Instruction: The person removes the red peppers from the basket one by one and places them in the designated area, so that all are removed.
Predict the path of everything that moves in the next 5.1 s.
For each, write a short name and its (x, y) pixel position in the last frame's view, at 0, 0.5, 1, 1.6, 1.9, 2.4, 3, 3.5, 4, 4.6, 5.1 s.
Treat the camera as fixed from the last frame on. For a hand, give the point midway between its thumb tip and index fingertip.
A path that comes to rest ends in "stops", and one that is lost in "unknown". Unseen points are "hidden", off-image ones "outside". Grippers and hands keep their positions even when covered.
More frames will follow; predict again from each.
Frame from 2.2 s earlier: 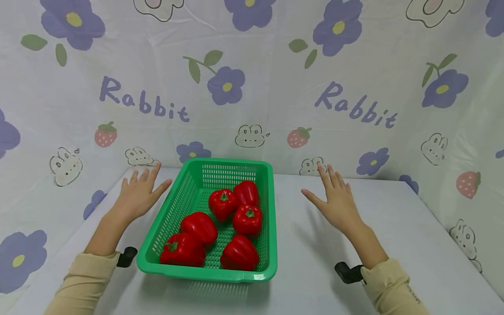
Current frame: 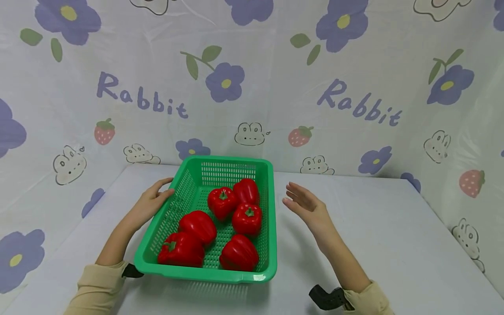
right hand: (288, 189) (277, 191) (265, 190) (249, 194) (238, 198) (223, 206) (205, 219) (197, 226) (195, 228) (193, 230) (193, 234)

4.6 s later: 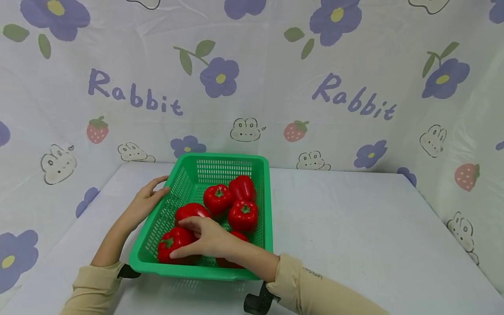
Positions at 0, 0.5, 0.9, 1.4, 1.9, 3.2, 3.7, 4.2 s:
red bell pepper: (176, 245) (177, 246) (178, 245) (179, 245) (177, 240) (216, 201) (247, 187) (273, 182)
right hand: (187, 229) (188, 233) (190, 233) (191, 232) (192, 224) (232, 190) (260, 180) (284, 177)

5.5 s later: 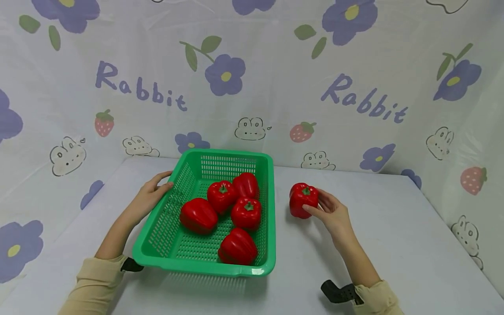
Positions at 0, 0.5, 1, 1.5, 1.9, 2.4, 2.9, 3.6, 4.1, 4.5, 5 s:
right hand: (311, 192) (312, 195) (312, 196) (312, 196) (313, 196) (313, 192) (311, 186) (293, 185) (274, 193) (262, 201) (250, 207)

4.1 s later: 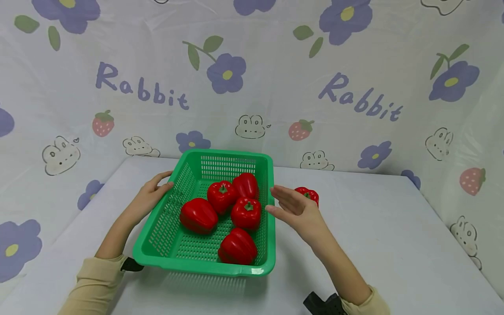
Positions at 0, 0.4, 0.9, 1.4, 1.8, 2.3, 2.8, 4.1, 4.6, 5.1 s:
red bell pepper: (238, 248) (238, 248) (238, 248) (238, 248) (238, 248) (235, 247) (234, 246) (233, 247) (229, 246) (226, 243)
right hand: (274, 193) (261, 201) (250, 206) (241, 217) (241, 222) (239, 225) (236, 231) (235, 233) (233, 235) (231, 231)

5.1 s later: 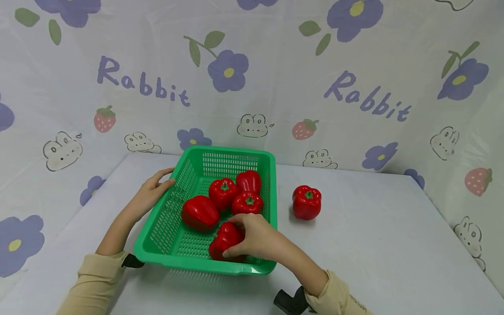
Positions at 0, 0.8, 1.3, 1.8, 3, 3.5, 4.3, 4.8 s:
red bell pepper: (227, 242) (223, 227) (229, 212) (257, 194) (339, 183) (343, 195) (341, 200) (340, 203)
right hand: (232, 230) (234, 213) (244, 202) (270, 189) (343, 181) (346, 190) (343, 195) (343, 198)

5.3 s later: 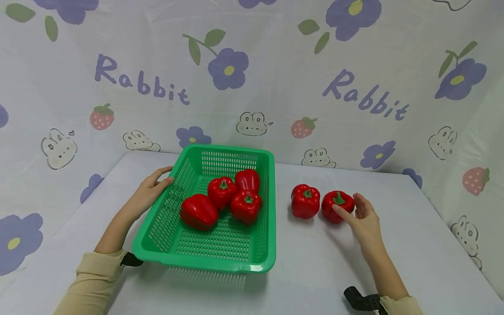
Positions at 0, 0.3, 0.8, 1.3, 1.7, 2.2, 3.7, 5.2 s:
right hand: (342, 194) (344, 187) (330, 180) (300, 179) (281, 180) (258, 176) (246, 188) (245, 189)

